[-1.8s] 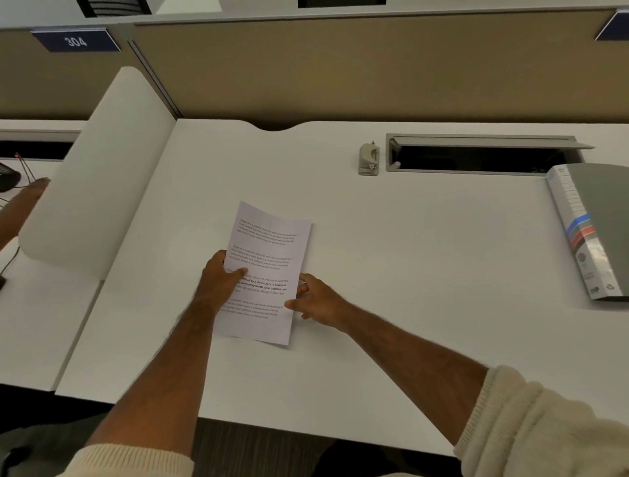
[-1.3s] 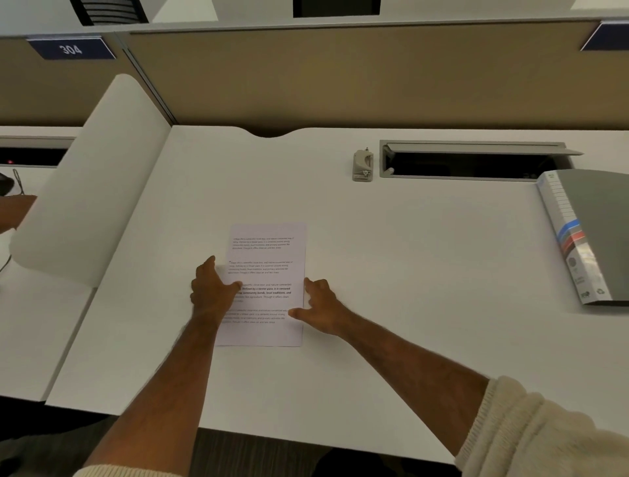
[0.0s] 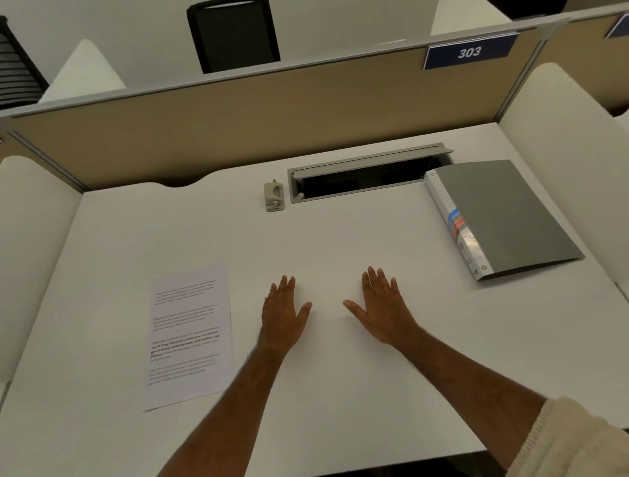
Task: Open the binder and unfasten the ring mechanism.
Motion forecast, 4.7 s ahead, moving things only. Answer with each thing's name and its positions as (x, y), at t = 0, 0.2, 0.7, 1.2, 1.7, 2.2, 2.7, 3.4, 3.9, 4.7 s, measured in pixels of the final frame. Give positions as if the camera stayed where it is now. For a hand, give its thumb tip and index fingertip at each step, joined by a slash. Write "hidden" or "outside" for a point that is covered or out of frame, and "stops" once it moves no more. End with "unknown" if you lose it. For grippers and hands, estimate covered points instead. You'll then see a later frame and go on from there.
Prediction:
grey ring binder: (501, 216) (501, 216) (501, 216) (501, 216) (490, 220) (490, 229) (456, 250) (400, 274) (359, 284) (353, 289)
left hand: (309, 301)/(290, 276) (334, 301)/(314, 276) (388, 308)/(369, 278) (408, 308)/(391, 278) (400, 309)/(383, 280) (391, 306)/(372, 276) (387, 299)/(372, 273) (321, 242)/(316, 233) (270, 262)/(264, 247) (237, 298)/(233, 285)
right hand: (351, 299)/(370, 273) (381, 298)/(397, 273) (443, 307)/(456, 284) (497, 275)/(503, 277) (491, 266)/(499, 265) (464, 289)/(472, 280) (428, 324)/(444, 330) (380, 351)/(386, 344) (337, 361)/(342, 348) (373, 311)/(374, 299)

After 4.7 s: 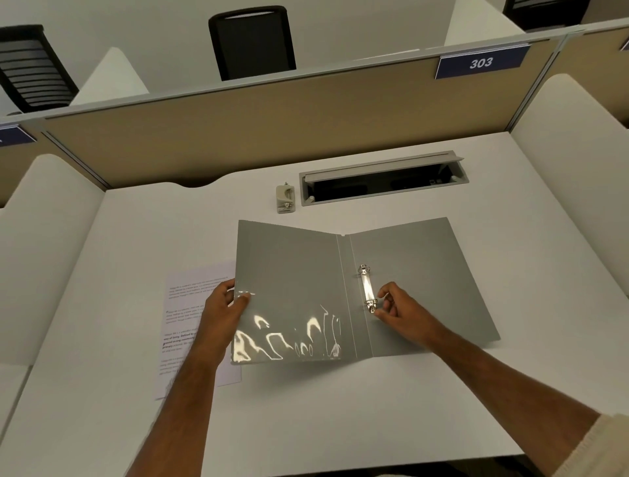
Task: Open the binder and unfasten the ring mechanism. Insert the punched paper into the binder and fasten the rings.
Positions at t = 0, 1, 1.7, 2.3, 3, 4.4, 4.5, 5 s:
left hand: (247, 294)/(243, 281) (350, 286)/(344, 264) (364, 279)/(362, 273) (363, 280)/(357, 276) (359, 283)/(359, 265) (212, 332)/(187, 324) (202, 340)/(174, 335) (193, 360)/(154, 365)
right hand: (378, 313)/(379, 301) (371, 316)/(369, 300) (373, 316)/(377, 305) (378, 316)/(383, 304) (376, 318)/(381, 306) (315, 316)/(331, 282) (310, 318)/(326, 281) (300, 329)/(312, 290)

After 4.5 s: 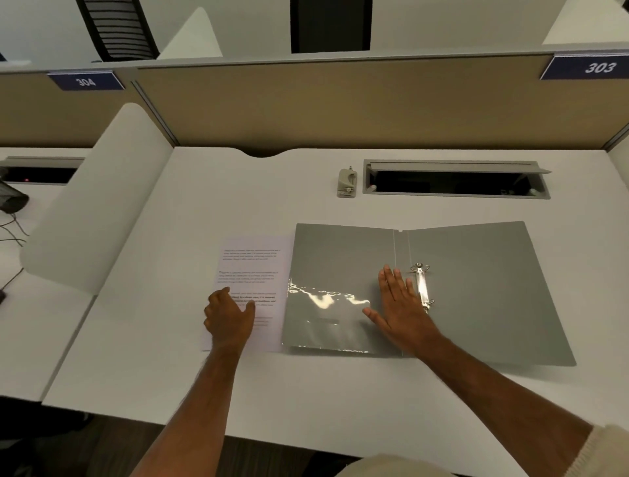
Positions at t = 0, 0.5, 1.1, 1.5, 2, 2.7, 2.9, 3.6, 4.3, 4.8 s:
stack of punched printed paper: (250, 290) (250, 290) (247, 293) (248, 291) (247, 284) (291, 216) (339, 217) (448, 267) (482, 278) (482, 281)
left hand: (251, 305)/(226, 295) (240, 322)/(203, 319) (241, 321)/(203, 323) (242, 319)/(211, 321) (238, 310)/(223, 305) (287, 244)/(267, 236) (333, 250)/(315, 238) (441, 302)/(421, 286) (434, 282)/(435, 280) (435, 290)/(431, 283)
right hand: (366, 306)/(382, 274) (352, 315)/(367, 279) (353, 319)/(364, 284) (354, 318)/(364, 284) (361, 317)/(368, 284) (377, 313)/(388, 275) (399, 289)/(407, 267) (475, 285)/(473, 275) (511, 287)/(513, 277) (510, 291)/(513, 279)

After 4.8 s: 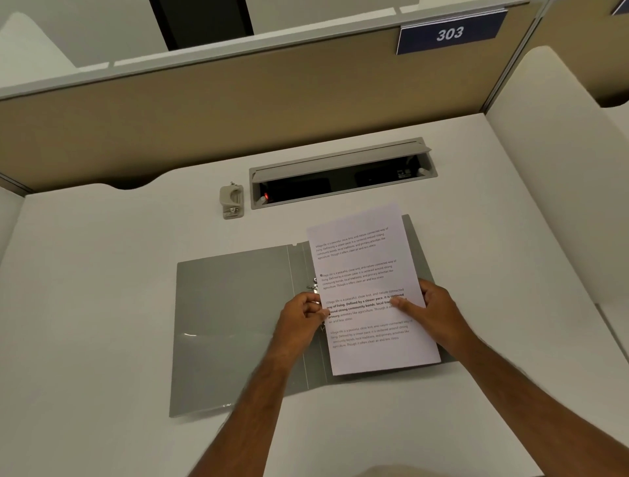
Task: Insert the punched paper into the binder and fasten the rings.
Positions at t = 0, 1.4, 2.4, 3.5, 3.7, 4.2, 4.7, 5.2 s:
left hand: (327, 310)/(323, 303) (325, 312)/(320, 305) (316, 276)/(317, 278) (321, 309)/(307, 278) (324, 326)/(306, 277) stops
right hand: (394, 299)/(397, 283) (396, 305)/(400, 289) (394, 303)/(397, 288) (393, 306)/(407, 290) (390, 309)/(409, 281) (337, 327)/(334, 280) (334, 321)/(329, 279) (333, 320)/(329, 277)

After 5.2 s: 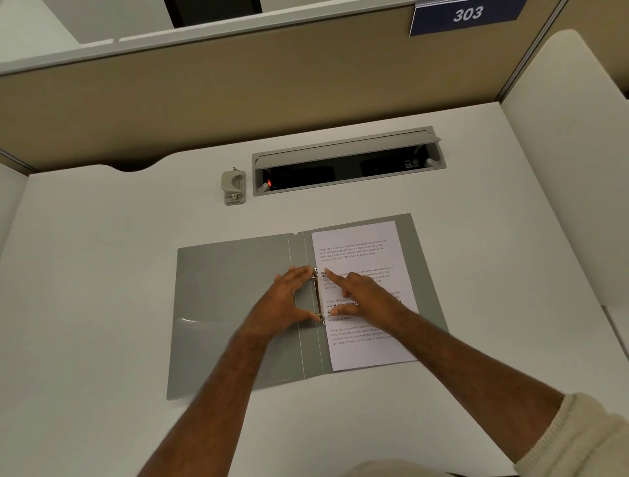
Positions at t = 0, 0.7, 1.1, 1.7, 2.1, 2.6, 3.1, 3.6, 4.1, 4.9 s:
stack of punched printed paper: (368, 293) (368, 293) (368, 293) (368, 293) (368, 293) (365, 297) (362, 298) (353, 296) (339, 296) (337, 299)
left hand: (320, 316)/(307, 266) (324, 317)/(311, 267) (325, 315)/(309, 266) (331, 329)/(310, 285) (360, 366)/(350, 321) (359, 372)/(345, 325) (371, 387)/(345, 325) (371, 343)/(353, 319) (338, 311)/(341, 309) (338, 317)/(331, 328)
right hand: (331, 312)/(329, 268) (328, 309)/(328, 269) (334, 314)/(341, 276) (370, 328)/(380, 297) (392, 340)/(416, 313) (397, 334)/(416, 320) (382, 326)/(386, 319) (373, 327)/(384, 300) (340, 349)/(348, 311) (340, 346)/(358, 303)

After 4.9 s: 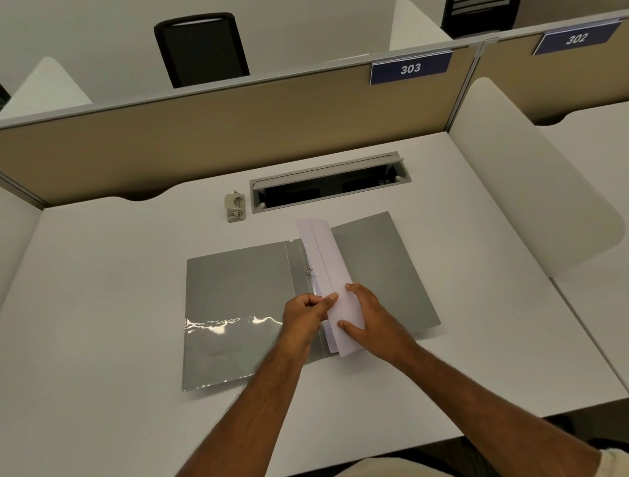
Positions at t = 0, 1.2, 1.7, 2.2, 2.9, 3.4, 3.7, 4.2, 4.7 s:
stack of punched printed paper: (331, 283) (311, 298) (312, 295) (312, 290) (312, 288) (308, 293) (308, 295) (308, 298) (310, 293)
left hand: (333, 294)/(329, 304) (239, 311)/(232, 317) (311, 300)/(314, 301) (331, 295)/(326, 288) (314, 289)/(303, 288) (272, 298)/(263, 291) (253, 310)/(244, 305) (247, 321)/(231, 316) (319, 297)/(325, 298)
right hand: (337, 320)/(349, 286) (347, 314)/(357, 284) (335, 318)/(351, 286) (331, 320)/(347, 286) (336, 313)/(354, 276) (343, 315)/(358, 276) (344, 315)/(358, 277) (344, 315)/(358, 278) (336, 316)/(353, 280)

